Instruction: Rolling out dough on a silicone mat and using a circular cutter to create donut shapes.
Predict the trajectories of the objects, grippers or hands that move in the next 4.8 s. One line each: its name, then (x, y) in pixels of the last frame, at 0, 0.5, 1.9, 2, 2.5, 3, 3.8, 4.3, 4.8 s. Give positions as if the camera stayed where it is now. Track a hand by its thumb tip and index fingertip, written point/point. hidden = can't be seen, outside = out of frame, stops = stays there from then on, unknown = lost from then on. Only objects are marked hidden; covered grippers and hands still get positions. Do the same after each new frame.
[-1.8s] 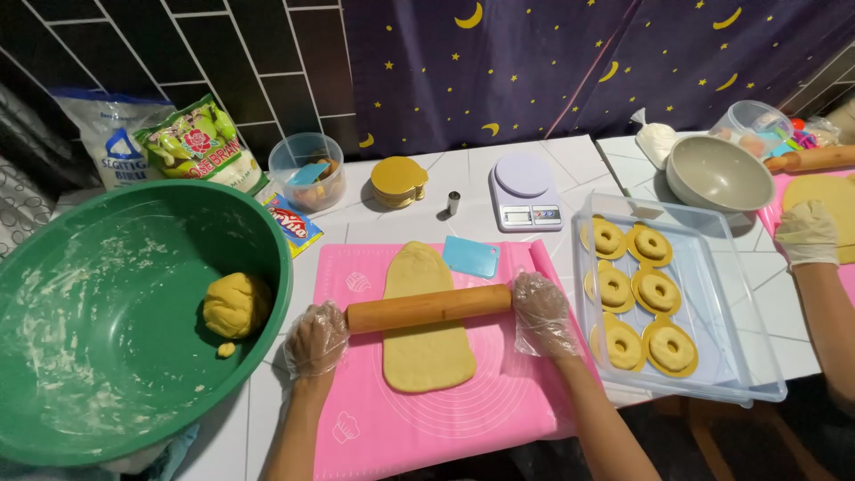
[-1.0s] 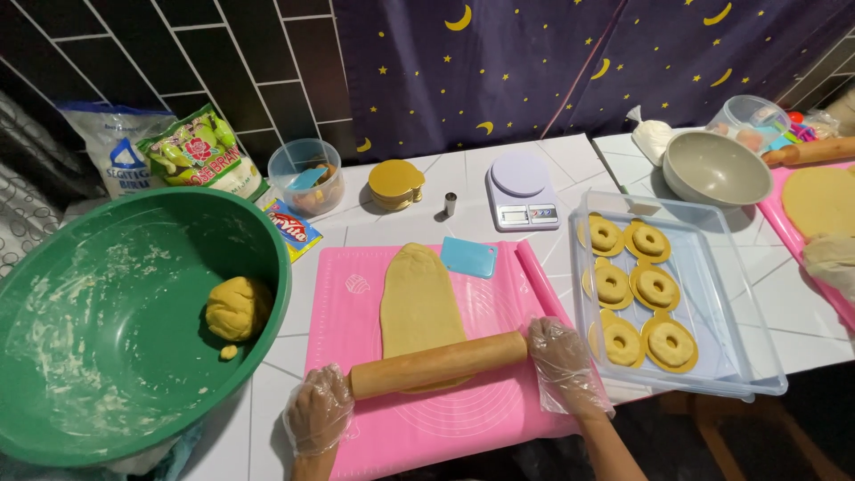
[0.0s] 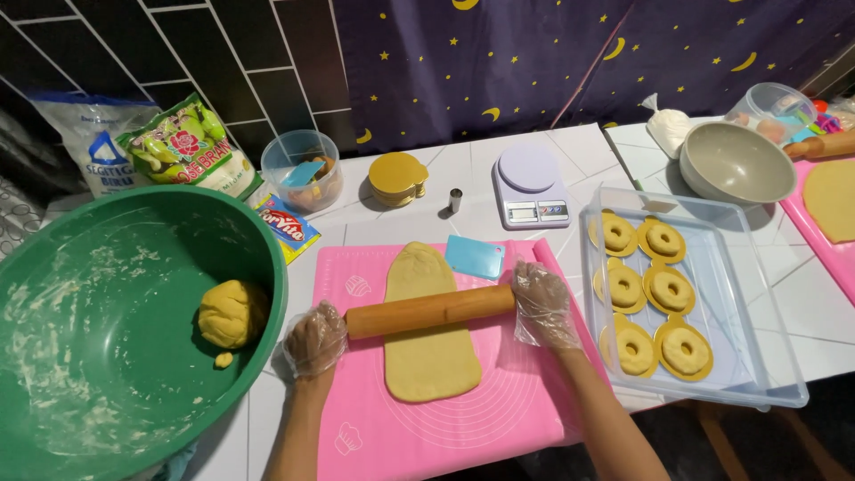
wooden rolling pin: (430, 311) (422, 272) (433, 332) (435, 343) (441, 380) (439, 357) (422, 279) (415, 252) (416, 266)
left hand: (326, 309)/(324, 314) (323, 268)/(322, 272) (329, 341)/(329, 345) (330, 352)/(329, 353) (331, 396)/(330, 399) (334, 366)/(326, 360) (323, 265)/(324, 275) (321, 236)/(321, 248) (323, 258)/(324, 269)
right hand: (519, 275)/(517, 266) (493, 220)/(506, 236) (526, 300)/(528, 303) (527, 321)/(529, 309) (573, 344)/(580, 359) (534, 328)/(539, 304) (525, 247)/(523, 262) (486, 226)/(499, 211) (500, 227)/(511, 241)

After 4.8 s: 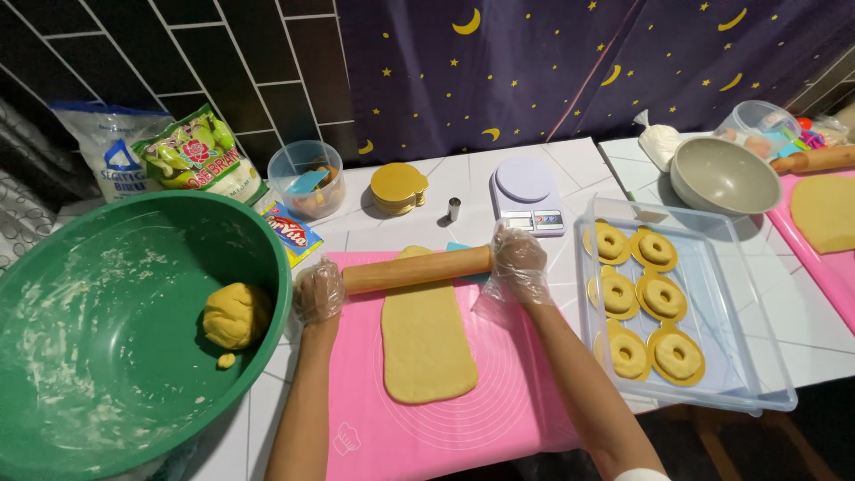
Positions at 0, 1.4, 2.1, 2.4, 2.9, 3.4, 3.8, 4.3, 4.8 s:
wooden rolling pin: (417, 270) (435, 349) (421, 288) (423, 289) (430, 318) (432, 343) (433, 357) (437, 371) (439, 377)
left hand: (326, 260)/(327, 271) (335, 355)/(333, 355) (323, 279)/(329, 302) (325, 279)/(328, 298) (329, 316)/(331, 342) (333, 353)/(330, 349) (330, 360)/(332, 364) (329, 376)/(333, 381) (331, 388)/(332, 390)
right hand: (499, 233)/(510, 247) (522, 322)/(524, 304) (526, 271)/(531, 285) (523, 273)/(533, 283) (547, 294)/(551, 306) (532, 330)/(542, 313) (518, 353)/(523, 327) (521, 365)/(526, 338) (539, 368)/(555, 356)

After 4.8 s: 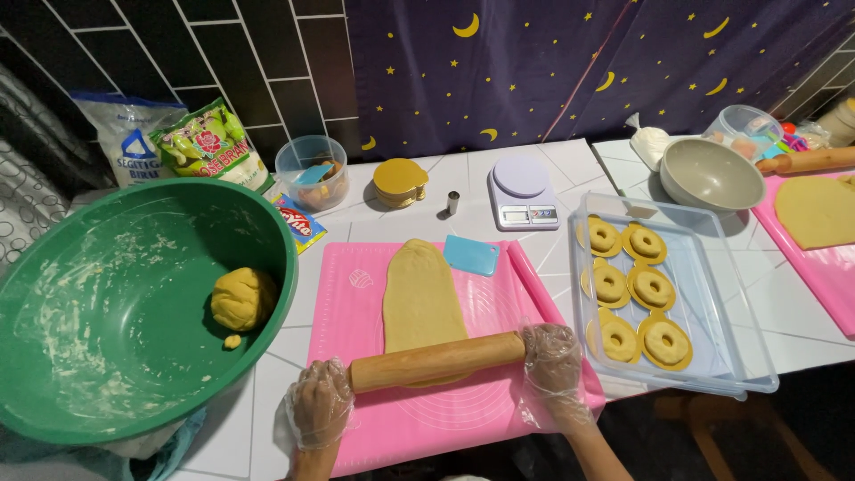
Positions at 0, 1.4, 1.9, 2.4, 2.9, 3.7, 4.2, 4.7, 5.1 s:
wooden rolling pin: (437, 361) (439, 372) (430, 324) (423, 265) (419, 236) (422, 262) (425, 280) (415, 229) (411, 217)
left hand: (334, 367)/(335, 370) (334, 376)/(336, 383) (331, 318)/(326, 311) (329, 259)/(332, 270) (332, 223)/(330, 235) (339, 264)/(334, 280) (342, 279)/(334, 284) (333, 225)/(316, 225) (334, 220)/(311, 218)
right hand: (533, 355)/(548, 343) (531, 347)/(529, 334) (510, 313)/(518, 291) (496, 238)/(502, 252) (480, 202)/(490, 211) (499, 237)/(510, 249) (504, 259)/(510, 260) (491, 220)/(494, 220) (482, 207)/(484, 207)

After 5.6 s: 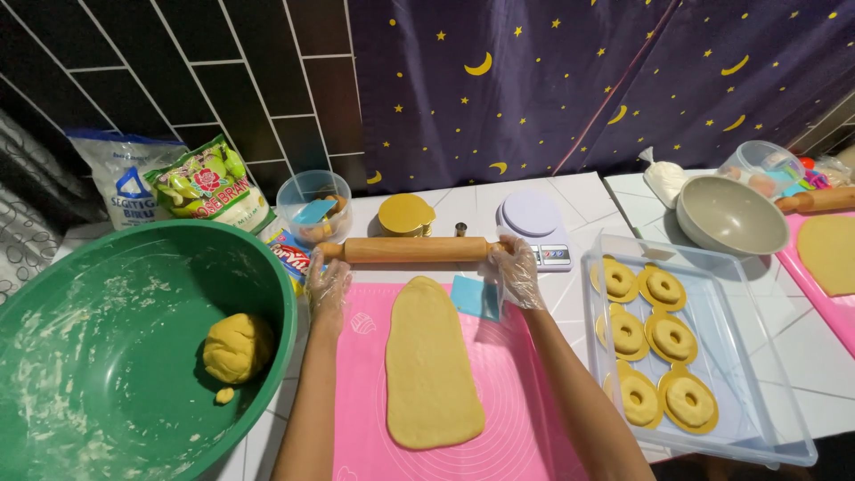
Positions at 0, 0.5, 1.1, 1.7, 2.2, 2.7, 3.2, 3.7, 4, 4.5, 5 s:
blue plastic dough scraper: (477, 297) (477, 297) (477, 297) (475, 303) (476, 314) (469, 300) (474, 294) (472, 301) (472, 298) (400, 308) (376, 314)
left hand: (338, 264)/(315, 251) (387, 311)/(378, 286) (391, 314)/(386, 288) (393, 315)/(386, 291) (392, 316)/(386, 293) (392, 316)/(385, 294) (393, 314)/(386, 293) (393, 313)/(386, 290) (383, 310)/(382, 286) (369, 312)/(375, 285) (370, 305)/(372, 282)
right hand: (490, 248)/(498, 236) (485, 262)/(494, 248) (485, 314)/(493, 296) (486, 303)/(495, 289) (490, 306)/(497, 301) (476, 294)/(488, 286) (476, 296)/(484, 284) (471, 295)/(471, 275) (479, 298)/(465, 275) (416, 306)/(401, 287) (389, 314)/(390, 307)

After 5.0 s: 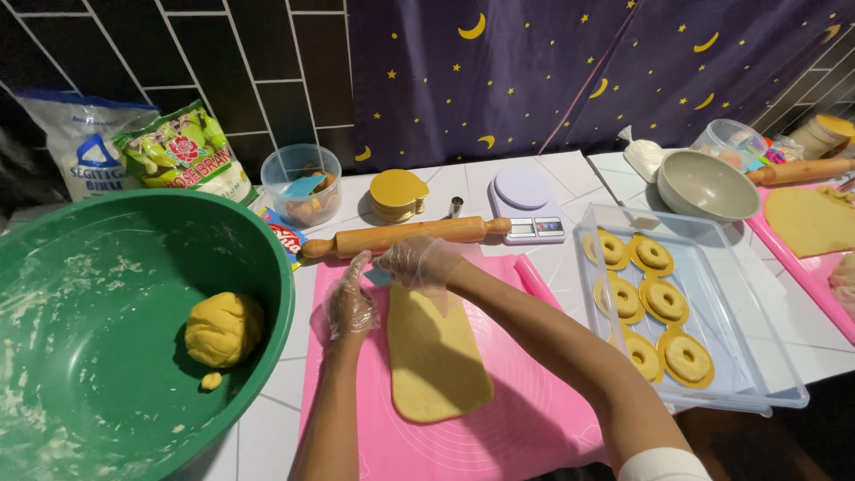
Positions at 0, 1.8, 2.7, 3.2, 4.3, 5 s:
blue plastic dough scraper: (382, 275) (433, 260) (471, 255) (485, 271) (503, 277) (503, 277)
left hand: (366, 280)/(367, 256) (346, 290)/(354, 256) (352, 288)/(365, 252) (353, 291)/(363, 258) (357, 285)/(367, 254) (356, 278)/(363, 245)
right hand: (391, 282)/(391, 276) (482, 286)/(423, 252) (483, 249)/(472, 247) (481, 293)/(496, 249) (529, 236)/(532, 235) (479, 226)/(476, 223)

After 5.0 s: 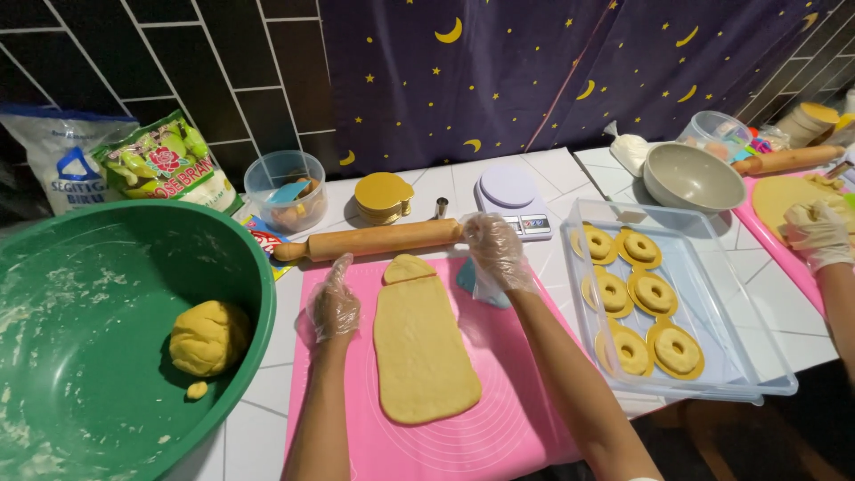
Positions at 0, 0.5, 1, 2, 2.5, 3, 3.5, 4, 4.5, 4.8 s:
small cut piece of dough: (407, 269) (400, 268) (398, 271) (447, 243) (526, 200) (512, 179) (518, 184) stops
right hand: (463, 230)/(460, 227) (404, 269)/(413, 263) (401, 264)/(406, 255) (443, 240)/(446, 232) (525, 193)/(526, 190) (515, 174)/(515, 175) (580, 161)/(580, 157) (618, 205)/(561, 181) (469, 303)/(495, 273) (472, 302)/(487, 275)

